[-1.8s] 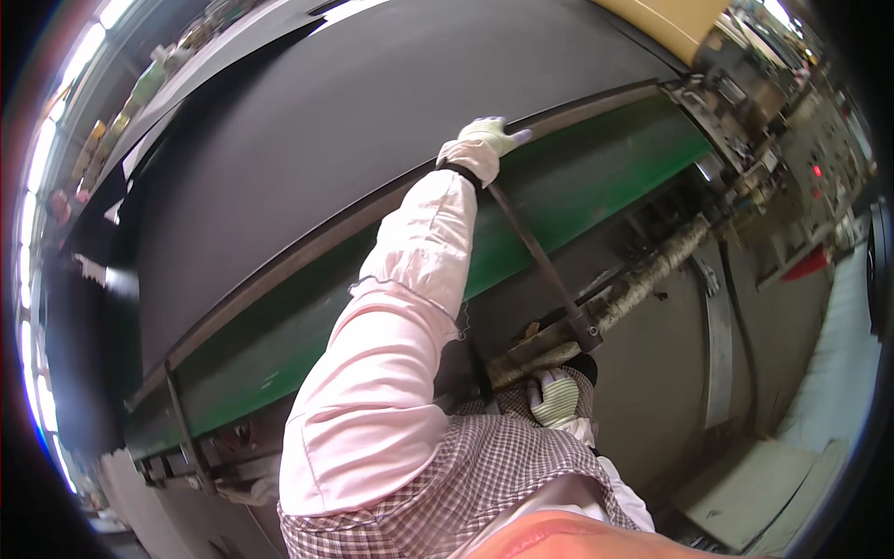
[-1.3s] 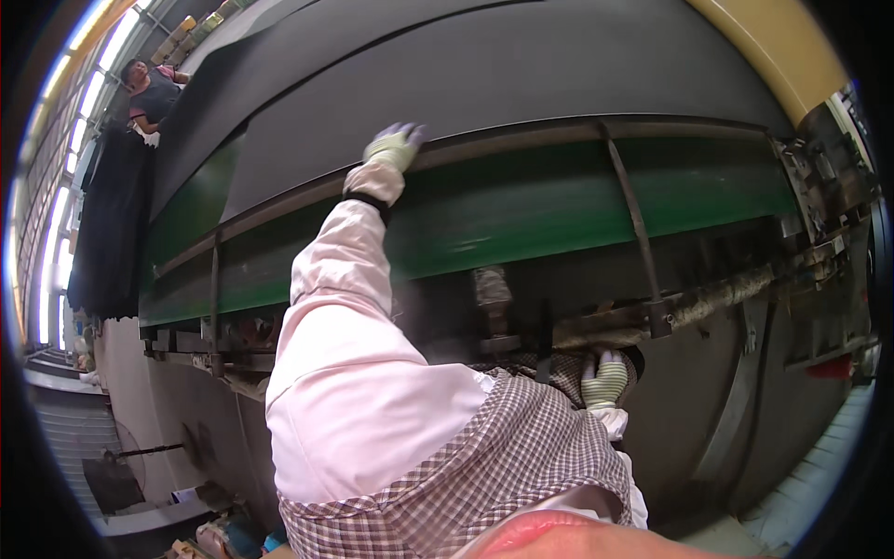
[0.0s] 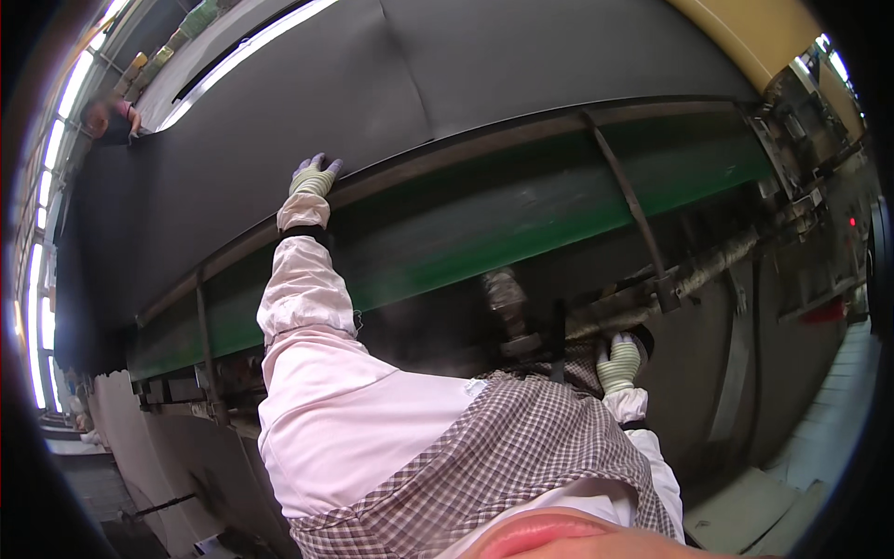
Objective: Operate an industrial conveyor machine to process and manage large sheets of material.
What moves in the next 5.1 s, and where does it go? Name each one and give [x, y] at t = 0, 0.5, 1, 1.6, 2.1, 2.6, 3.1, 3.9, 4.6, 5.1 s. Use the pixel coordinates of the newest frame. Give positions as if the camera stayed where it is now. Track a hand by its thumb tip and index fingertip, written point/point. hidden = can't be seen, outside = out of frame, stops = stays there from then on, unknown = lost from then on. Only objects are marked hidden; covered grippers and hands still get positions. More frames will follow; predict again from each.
large dark gray sheet: [244, 154] [305, 115] [355, 83] [410, 62] [476, 53] [477, 63] [460, 65] [574, 53] [613, 55] [613, 55]
large dark gray sheet: hidden hidden hidden hidden outside outside outside outside [302, 108] [375, 81]
left hand: [339, 162]/[319, 155] [418, 135]/[401, 126] [351, 147]/[335, 139] [465, 128]/[451, 120] [583, 108]/[560, 105] [632, 105]/[610, 91] [354, 149]/[336, 149] [473, 141]/[462, 116] [387, 143]/[375, 133] [445, 125]/[434, 107]

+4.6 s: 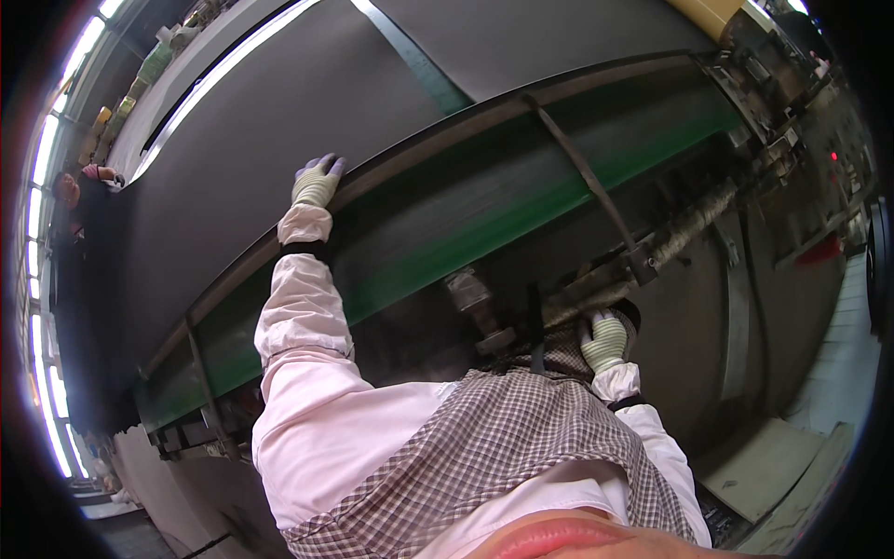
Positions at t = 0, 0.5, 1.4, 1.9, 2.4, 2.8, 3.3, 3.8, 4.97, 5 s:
large dark gray sheet: [251, 147] [316, 106] [394, 54] [431, 47] [405, 63] [421, 63] [478, 54] [628, 5] stops
large dark gray sheet: hidden hidden [245, 11] [245, 11] [245, 11] [245, 11] [245, 11] [207, 181] [296, 122] [301, 116]
left hand: [341, 163]/[330, 155] [393, 135]/[380, 119] [429, 127]/[410, 128] [550, 89]/[519, 92] [519, 96]/[507, 87] [297, 192]/[288, 196] [404, 153]/[392, 141] [299, 190]/[283, 183] [340, 170]/[328, 173] [347, 168]/[335, 170]

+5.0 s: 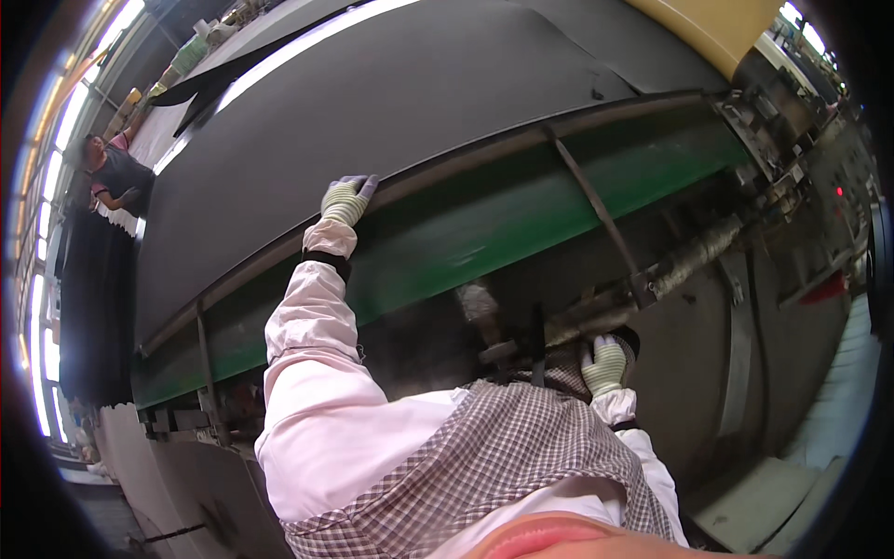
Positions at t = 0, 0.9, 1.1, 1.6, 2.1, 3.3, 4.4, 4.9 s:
large dark gray sheet: [335, 123] [406, 87] [410, 90] [420, 108] [456, 87] [571, 52] [571, 52] hidden
large dark gray sheet: [237, 49] [237, 49] [237, 49] [237, 49] [237, 49] [296, 140] [429, 87] [469, 70]
left hand: [373, 178]/[361, 179] [479, 148]/[460, 142] [528, 133]/[502, 127] [380, 172]/[370, 162] [415, 164]/[401, 162] [419, 153]/[411, 146] [445, 153]/[422, 154] [560, 123]/[530, 125]

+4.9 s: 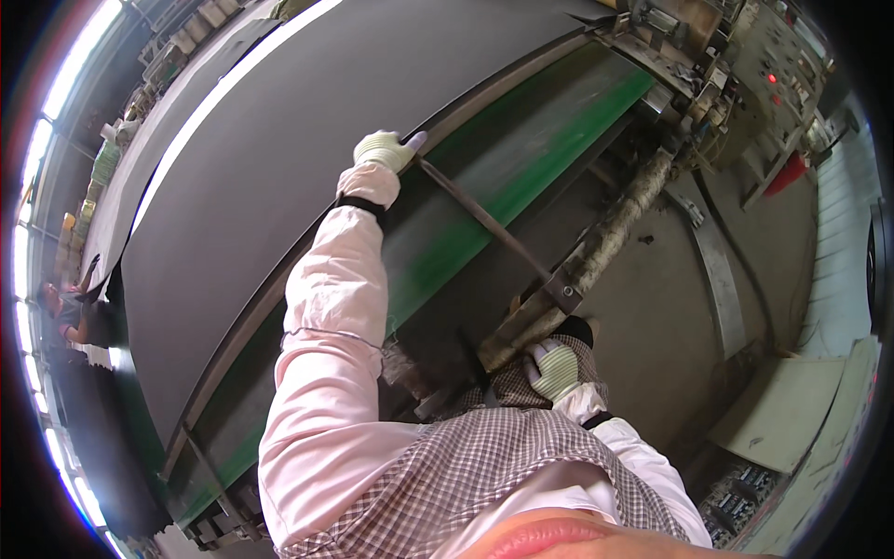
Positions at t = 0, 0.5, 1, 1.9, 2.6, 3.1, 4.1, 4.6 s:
large dark gray sheet: [307, 126] [303, 148] [302, 148] [342, 111] [342, 111] [342, 111] hidden hidden
large dark gray sheet: [154, 140] [154, 140] [154, 140] [140, 358] [184, 250] [215, 222] [284, 150] [303, 139]
left hand: [423, 135]/[397, 147] [441, 121]/[425, 116] [246, 293]/[240, 292] [227, 294]/[209, 293] [337, 195]/[334, 185] [232, 301]/[231, 306] [402, 148]/[380, 159] [469, 112]/[446, 102]

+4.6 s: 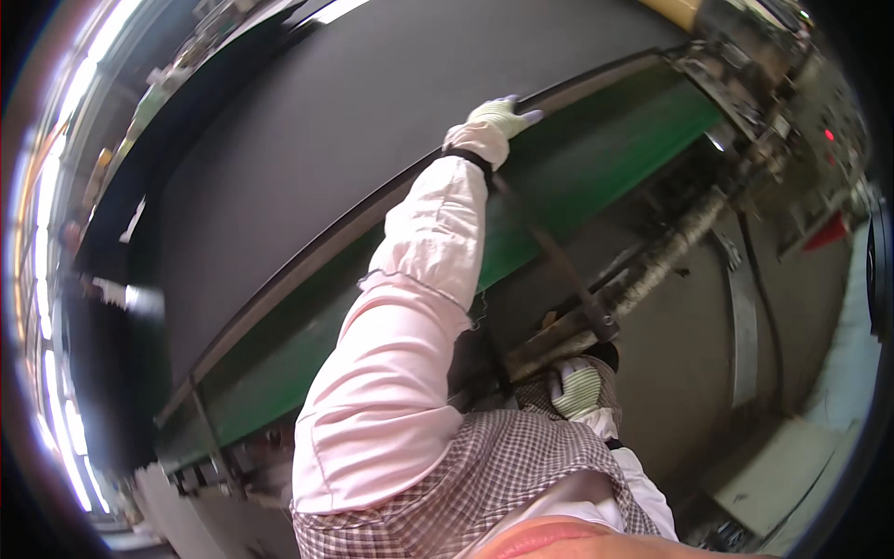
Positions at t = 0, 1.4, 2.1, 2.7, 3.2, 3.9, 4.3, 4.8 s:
large dark gray sheet: [363, 112] [405, 92] [405, 92] [405, 92] [405, 92] hidden hidden hidden
large dark gray sheet: [168, 119] [161, 310] [218, 224] [243, 184] [293, 157] [362, 105] [385, 102] [368, 123]
left hand: [538, 115]/[515, 99] [267, 247]/[247, 239] [359, 194]/[355, 183] [294, 239]/[287, 244] [306, 230]/[298, 230] [463, 145]/[434, 144] [524, 115]/[501, 108] [293, 243]/[288, 230]
right hand: [552, 374]/[557, 365] [565, 360]/[574, 351] [558, 367]/[564, 357] [557, 365]/[564, 357] [554, 365]/[562, 359] [551, 372]/[557, 364] [552, 372]/[557, 364] [561, 365]/[564, 357]

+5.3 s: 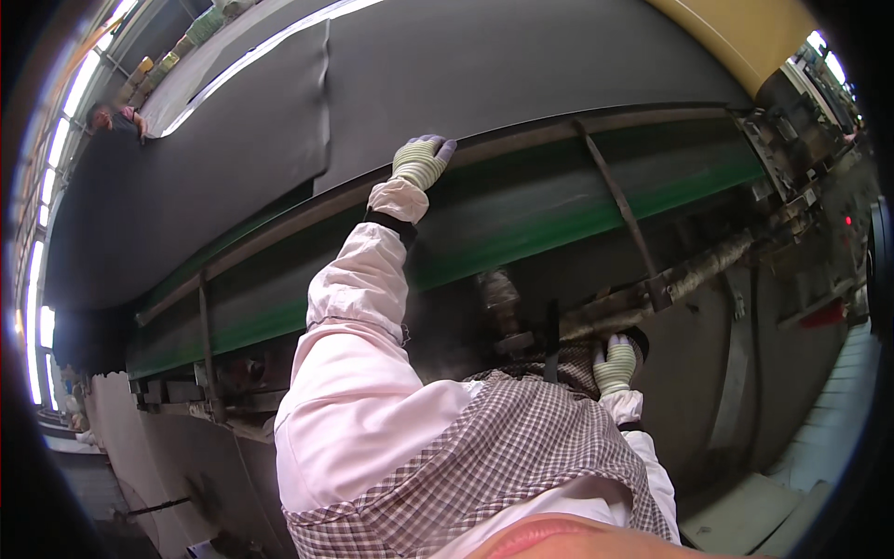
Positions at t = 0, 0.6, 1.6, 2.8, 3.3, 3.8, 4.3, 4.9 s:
large dark gray sheet: [510, 63] [562, 64] [562, 64] hidden hidden hidden hidden hidden
large dark gray sheet: [210, 175] [273, 137] [369, 90] [489, 57] [451, 80] [465, 77] [586, 52] [586, 52]
large dark gray sheet: hidden hidden hidden [204, 84] [204, 84] [204, 84] [204, 84] [274, 136]
left hand: [451, 144]/[442, 141] [372, 162]/[365, 156] [384, 161]/[364, 167] [545, 131]/[513, 119] [475, 126]/[466, 117] [407, 150]/[392, 151] [381, 155]/[360, 130] [342, 151]/[322, 140]

